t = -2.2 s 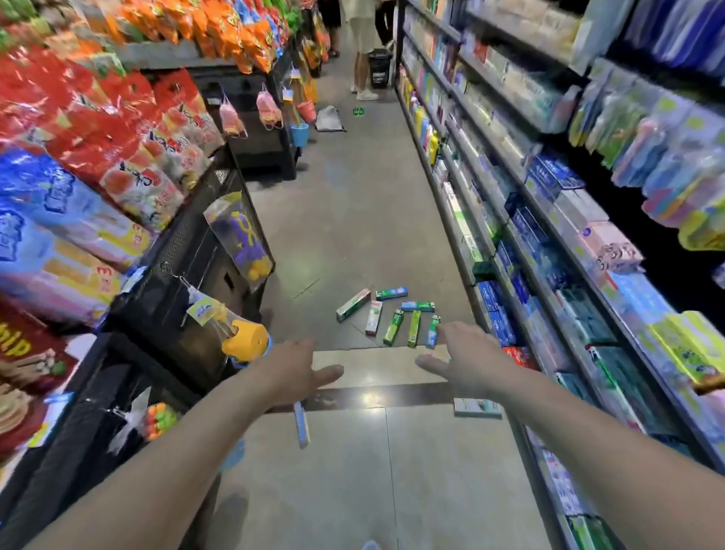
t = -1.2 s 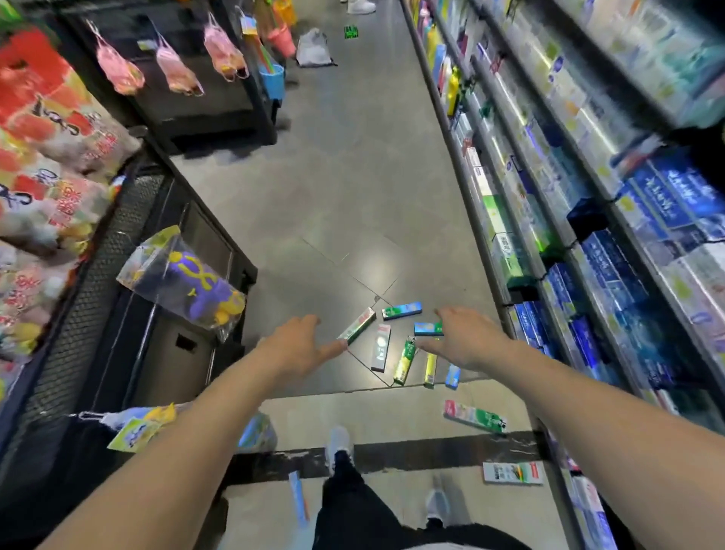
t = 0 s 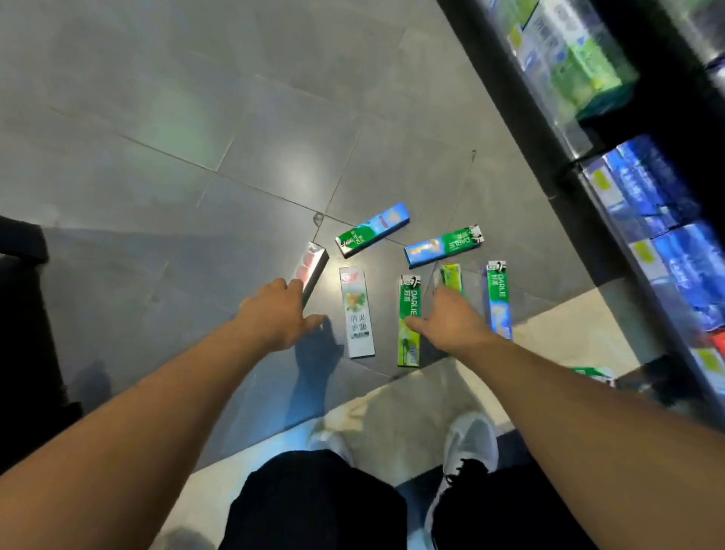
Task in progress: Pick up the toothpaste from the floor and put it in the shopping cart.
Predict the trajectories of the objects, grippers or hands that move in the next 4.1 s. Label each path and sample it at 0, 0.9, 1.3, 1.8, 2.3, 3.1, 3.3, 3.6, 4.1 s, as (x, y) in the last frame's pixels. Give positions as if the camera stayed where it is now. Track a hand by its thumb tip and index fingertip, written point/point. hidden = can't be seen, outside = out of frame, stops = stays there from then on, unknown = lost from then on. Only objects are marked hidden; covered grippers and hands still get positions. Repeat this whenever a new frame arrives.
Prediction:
pink and green Darlie toothpaste box: (306, 278) (300, 290) (291, 286) (174, 150) hidden hidden hidden hidden hidden
lime green Darlie toothpaste box: (409, 321) (407, 298) (403, 287) outside hidden hidden hidden hidden hidden
left hand: (323, 315)/(297, 283) (322, 296)/(298, 260) (300, 291)/(288, 272) (97, 75)/outside unknown
right hand: (406, 318)/(435, 302) (403, 305)/(415, 295) (397, 296)/(406, 284) unknown

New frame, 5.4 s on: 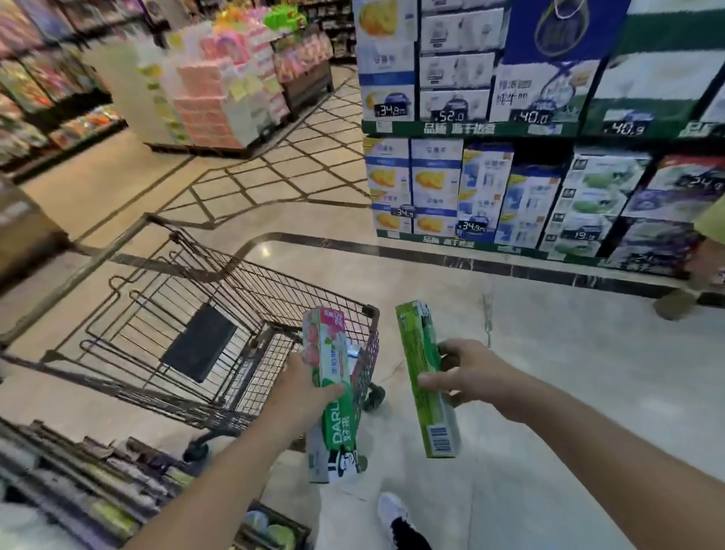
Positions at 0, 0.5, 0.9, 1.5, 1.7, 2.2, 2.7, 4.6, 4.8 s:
pink and green Darlie toothpaste box: (331, 395) (251, 325) (246, 341) (294, 376) (304, 379) (310, 375) (291, 336) hidden hidden
lime green Darlie toothpaste box: (427, 379) (328, 299) (318, 328) (327, 355) (326, 355) (326, 351) (304, 316) hidden hidden
left hand: (343, 387)/(318, 370) (267, 323)/(245, 318) (254, 343)/(236, 345) (297, 370)/(280, 382) (305, 370)/(283, 389) (307, 371)/(293, 387) (215, 317)/(205, 349) unknown
right hand: (417, 381)/(423, 360) (316, 301)/(332, 290) (310, 330)/(316, 318) (320, 362)/(322, 347) (318, 349)/(323, 337) (320, 342)/(322, 335) (256, 305)/(253, 300) unknown

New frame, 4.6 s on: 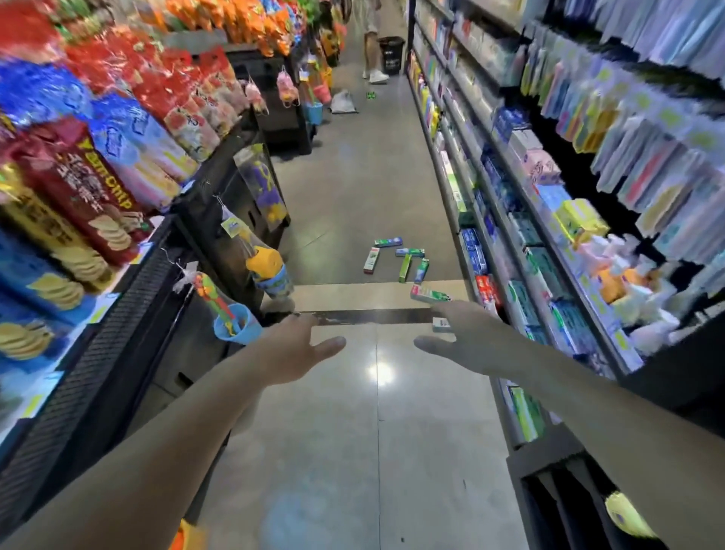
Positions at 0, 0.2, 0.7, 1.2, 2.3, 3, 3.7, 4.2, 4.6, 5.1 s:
white Zhonghua toothpaste box: (372, 260) (372, 260) (372, 260) (372, 260) (372, 260) (372, 260) (372, 259) (375, 244) (381, 183) (387, 95)
lime green Darlie toothpaste box: (404, 268) (404, 268) (404, 268) (404, 268) (404, 268) (404, 268) (404, 264) (404, 247) (406, 196) (416, 109)
left hand: (344, 339)/(319, 320) (352, 298)/(329, 288) (318, 208)/(303, 209) (340, 161)/(327, 162) (371, 149)/(364, 152) (380, 242)/(374, 240) (381, 261)/(370, 252) (379, 247)/(374, 245) (382, 187)/(380, 185) (390, 96)/(388, 100)
right hand: (411, 335)/(427, 316) (403, 299)/(415, 273) (356, 213)/(372, 204) (372, 167)/(384, 159) (386, 157)/(397, 161) (397, 249)/(406, 246) (399, 265)/(409, 263) (396, 248)/(406, 248) (399, 197)/(409, 197) (409, 112)/(419, 108)

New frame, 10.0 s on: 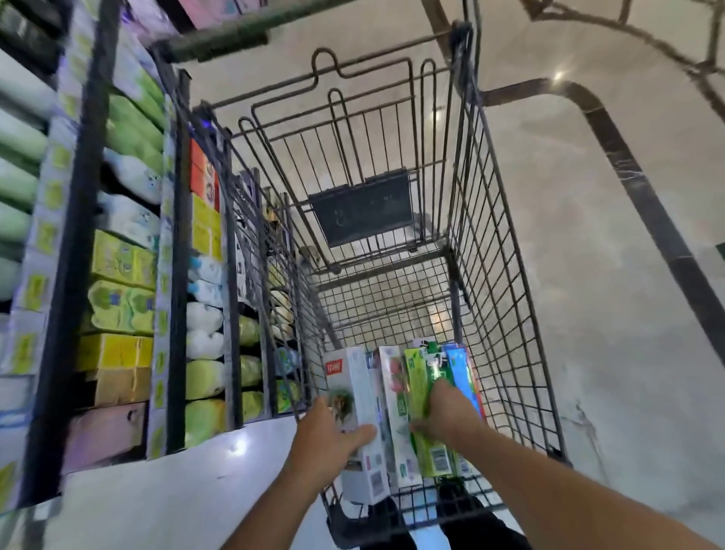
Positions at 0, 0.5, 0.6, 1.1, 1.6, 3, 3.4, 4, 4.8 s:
white Zhonghua toothpaste box: (357, 424) (352, 405) (352, 405) (353, 407) (332, 467) hidden hidden hidden hidden
lime green Darlie toothpaste box: (431, 411) (432, 409) (431, 408) (431, 410) (417, 471) hidden hidden hidden hidden
left hand: (384, 423)/(338, 391) (372, 405)/(334, 384) (370, 406)/(333, 384) (369, 407)/(337, 390) (287, 404)/(280, 395) unknown
right hand: (409, 426)/(428, 403) (431, 407)/(452, 393) (428, 404)/(450, 389) (426, 397)/(451, 379) (377, 407)/(407, 364) unknown

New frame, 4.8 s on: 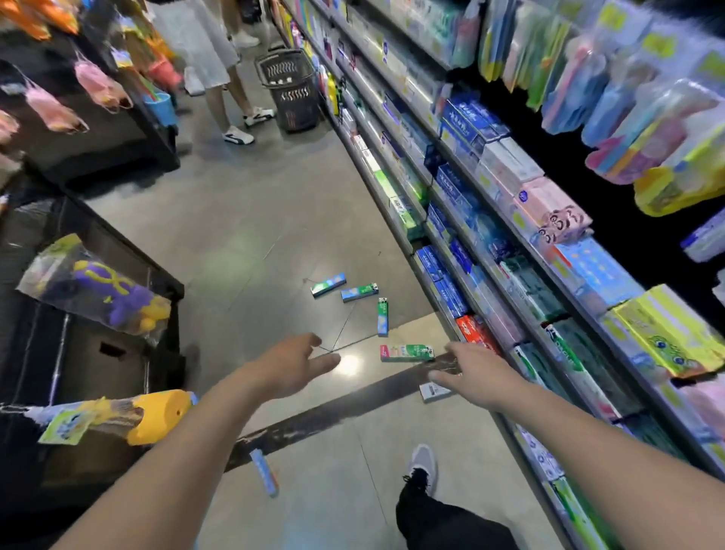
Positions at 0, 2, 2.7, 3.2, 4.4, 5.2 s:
pink and green Darlie toothpaste box: (407, 353) (413, 351) (409, 340) (416, 253) outside hidden
white Zhonghua toothpaste box: (436, 390) (443, 388) (452, 354) (478, 284) outside hidden
left hand: (336, 355)/(319, 341) (409, 353)/(411, 346) (414, 345)/(411, 332) (427, 262)/(415, 245) outside unknown
right hand: (427, 374)/(447, 349) (437, 378)/(462, 389) (442, 357)/(460, 352) (467, 291)/(491, 282) unknown

